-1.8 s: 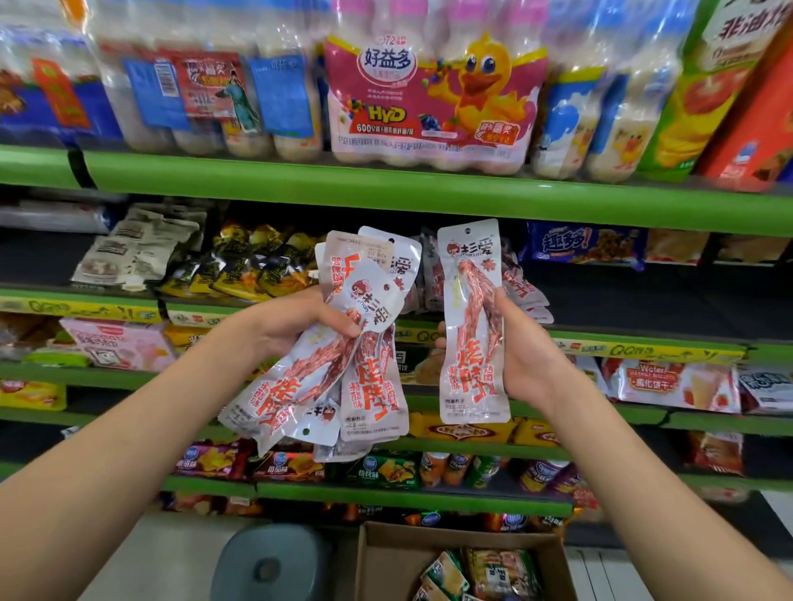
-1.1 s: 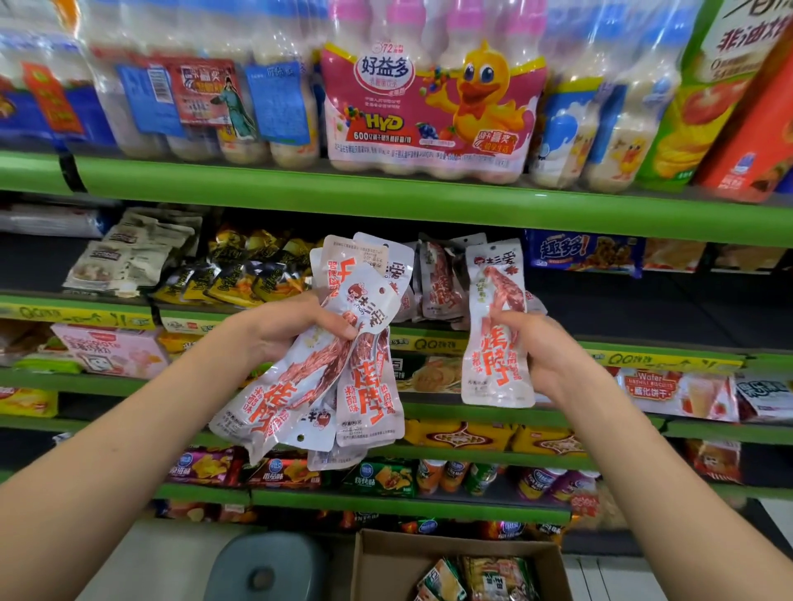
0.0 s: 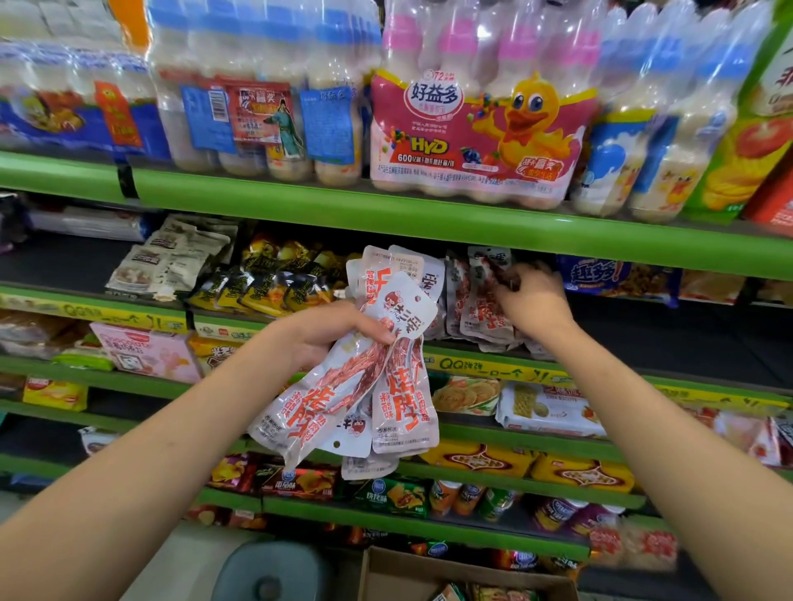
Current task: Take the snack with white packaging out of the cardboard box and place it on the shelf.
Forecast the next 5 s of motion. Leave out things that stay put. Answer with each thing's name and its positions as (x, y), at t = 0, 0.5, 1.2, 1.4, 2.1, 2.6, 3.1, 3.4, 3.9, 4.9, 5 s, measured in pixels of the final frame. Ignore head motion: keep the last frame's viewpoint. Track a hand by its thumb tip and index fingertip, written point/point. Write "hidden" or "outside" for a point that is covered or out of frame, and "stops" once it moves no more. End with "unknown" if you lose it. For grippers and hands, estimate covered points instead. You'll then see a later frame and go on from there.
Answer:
white and red snack pouch: (488, 297) (500, 284) (500, 284) (500, 284) hidden hidden hidden hidden hidden hidden hidden
white and red snack pouch: (347, 366) (382, 383) (409, 380) (419, 358) (431, 368) (449, 385) (457, 381) (458, 371) (461, 363) (469, 294) (453, 290)
white and red snack pouch: (404, 394) (441, 410) (436, 443) (422, 432) (429, 555) (432, 596) stops
white and red snack pouch: (375, 279) (402, 287) (393, 311) (364, 430) (400, 316) (419, 347) (417, 361) (416, 355) (408, 367) (371, 351) (367, 348)
white and red snack pouches: (378, 369) (412, 383) (401, 405) (392, 410) (414, 399) (429, 415) (425, 392) (423, 385) (406, 370) (364, 355) (361, 352)
left hand: (395, 347)/(393, 309) (432, 340)/(445, 332) (410, 316)/(425, 337) (391, 326)/(401, 330) (427, 332)/(431, 335) (444, 356)/(448, 355) (442, 339)/(444, 334) (443, 327)/(445, 323) (436, 310)/(441, 310) (387, 286)/(392, 298) (381, 280)/(387, 293)
right hand: (499, 285)/(503, 282) (427, 322)/(429, 317) (471, 324)/(463, 328) (490, 333)/(484, 336) (437, 353)/(437, 339) (451, 369)/(445, 359) (458, 360)/(455, 348) (461, 355)/(453, 340) (463, 344)/(453, 333) (461, 277)/(464, 257) (445, 271)/(448, 260)

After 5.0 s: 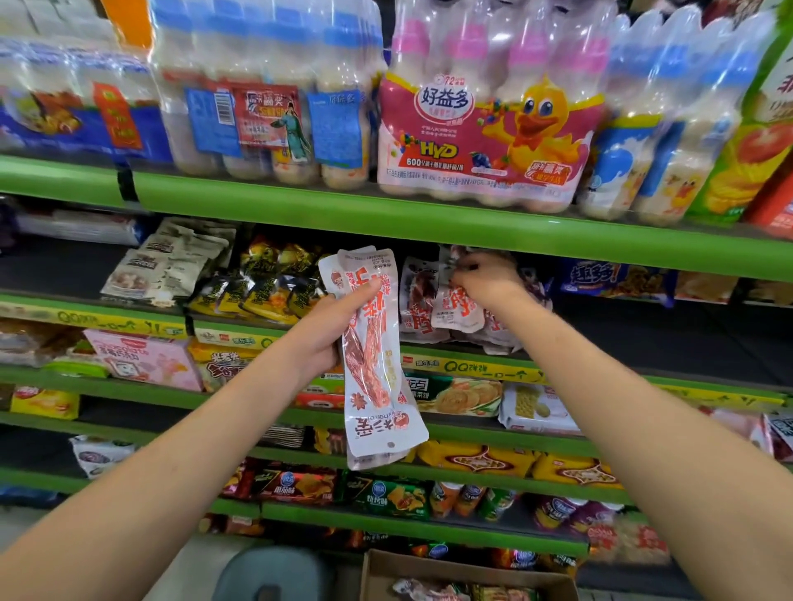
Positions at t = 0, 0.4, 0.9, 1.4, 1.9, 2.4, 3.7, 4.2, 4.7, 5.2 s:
white and red snack pouch: (375, 353) (378, 345) (394, 349) (419, 357) (487, 359) (534, 318) (467, 380) (485, 348) (512, 358) (514, 351)
white and red snack pouch: hidden hidden hidden hidden (409, 387) (428, 401) (434, 404) (437, 328) (416, 338) (426, 335)
white and red snack pouches: (369, 357) (372, 352) (388, 355) (406, 361) (398, 401) (393, 475) (425, 435) (390, 458) (357, 449) (340, 429)
left hand: (390, 285)/(393, 296) (388, 280)/(397, 295) (405, 285)/(412, 302) (428, 288)/(432, 301) (431, 298)/(434, 315) (465, 409)/(462, 384) (446, 317)/(460, 322) (447, 363)/(450, 367) (402, 345)/(412, 356) (410, 340)/(419, 349)
right hand: (450, 273)/(451, 263) (435, 287)/(458, 285) (462, 301)/(473, 295) (411, 346)/(436, 348) (487, 344)/(477, 337) (467, 358)/(458, 352) (458, 393)/(456, 385) (471, 356)/(463, 349) (498, 359)/(493, 350) (516, 344)/(502, 346)

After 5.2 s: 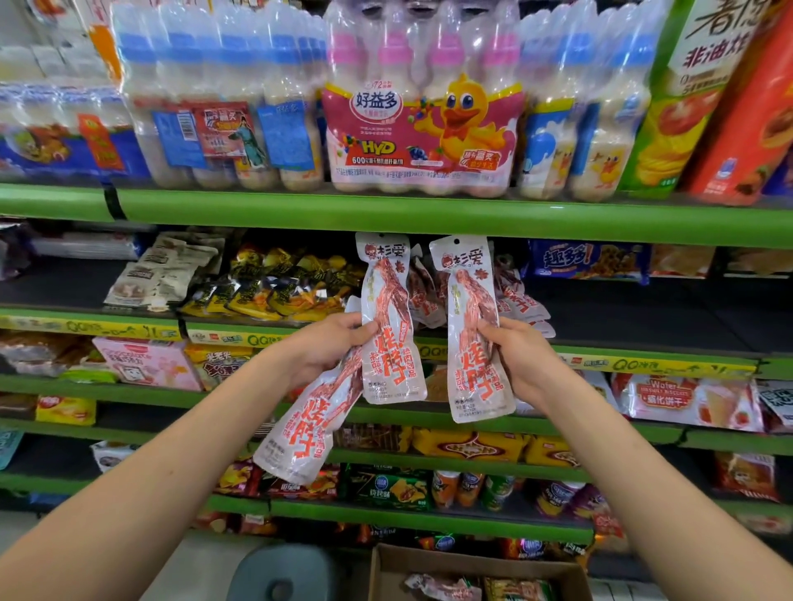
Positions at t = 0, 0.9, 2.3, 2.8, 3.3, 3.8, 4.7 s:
white and red snack pouch: (472, 330) (531, 285) (513, 287) (516, 279) stops
white and red snack pouch: (389, 320) (417, 285) (441, 276) stops
white and red snack pouches: (315, 411) (333, 316) (365, 306) (402, 317) (407, 308) (381, 313) (400, 282)
left hand: (377, 326)/(387, 335) (408, 272)/(403, 274) (418, 263)/(402, 260) (391, 270)/(407, 256) (372, 283)/(358, 277) (376, 313)/(380, 320) (398, 282)/(390, 279)
right hand: (477, 324)/(464, 327) (543, 282)/(546, 272) (513, 275)/(505, 269) (397, 328)/(401, 313) (400, 334)/(397, 323) (393, 337)/(377, 340) (434, 335)/(435, 305)

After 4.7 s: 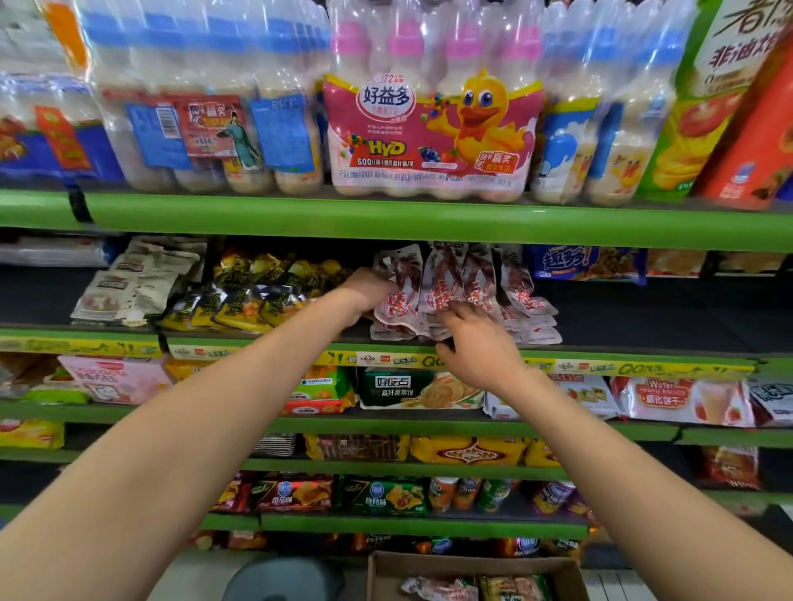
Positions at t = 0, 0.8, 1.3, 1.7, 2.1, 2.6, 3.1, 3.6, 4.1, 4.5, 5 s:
white and red snack pouch: (439, 589) (439, 589) (439, 589) (439, 589) (439, 589) (442, 591) outside outside (625, 500) (543, 399) (448, 296)
left hand: (398, 288)/(388, 285) (413, 302)/(421, 303) (513, 525)/(521, 531) outside outside (457, 598)/outside outside outside (579, 538)/(585, 545) (507, 449)/(513, 460) (430, 310)/(438, 314)
right hand: (439, 345)/(438, 312) (459, 353)/(453, 329) (588, 529)/(582, 521) outside outside outside outside outside (621, 499)/(617, 497) (537, 396)/(533, 394) (509, 335)/(502, 325)

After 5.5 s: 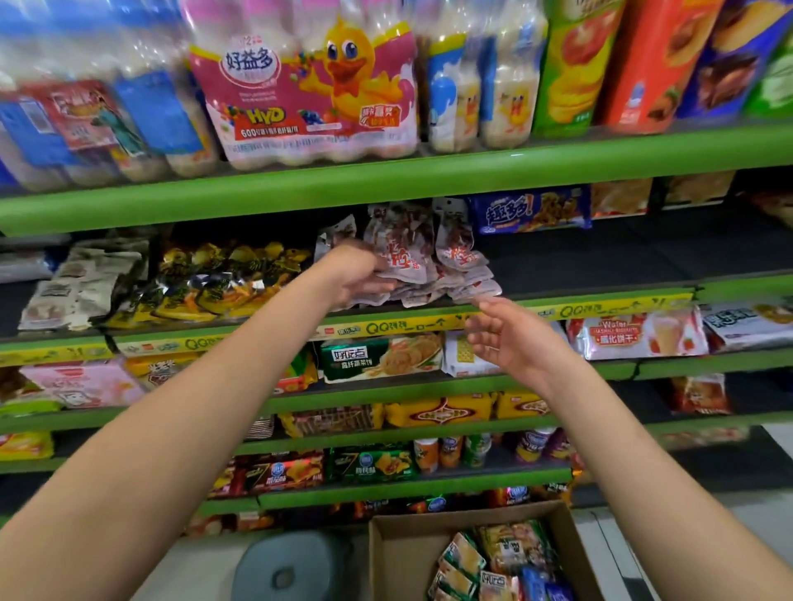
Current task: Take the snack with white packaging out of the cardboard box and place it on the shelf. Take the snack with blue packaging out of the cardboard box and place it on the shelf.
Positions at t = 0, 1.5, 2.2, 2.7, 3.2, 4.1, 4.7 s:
light blue cookie pack: (533, 585) (533, 585) (533, 585) outside outside outside outside
dark blue cookie pack: (559, 592) (559, 592) (559, 592) outside (567, 594) (564, 600) outside
left hand: (384, 269)/(382, 262) outside unknown
right hand: (475, 306)/(467, 300) outside outside outside (566, 600)/outside outside outside

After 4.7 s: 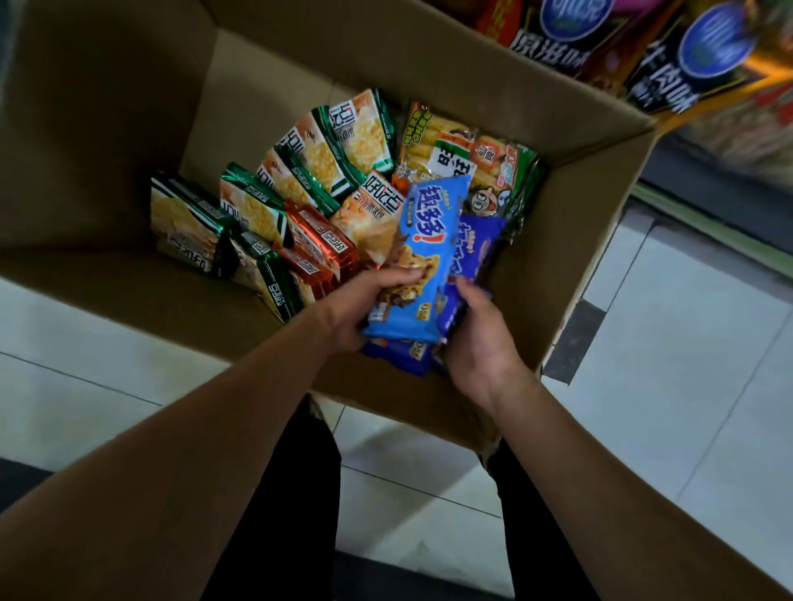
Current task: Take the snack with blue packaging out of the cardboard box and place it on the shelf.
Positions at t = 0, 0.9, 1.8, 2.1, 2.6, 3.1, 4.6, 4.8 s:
light blue cookie pack: (419, 258) (147, 171) hidden hidden hidden hidden hidden hidden
dark blue cookie pack: (458, 279) (196, 214) hidden hidden hidden hidden hidden hidden
left hand: (423, 284)/(435, 294) (173, 198)/(200, 200) unknown
right hand: (451, 282)/(429, 281) (430, 307)/(420, 309) unknown

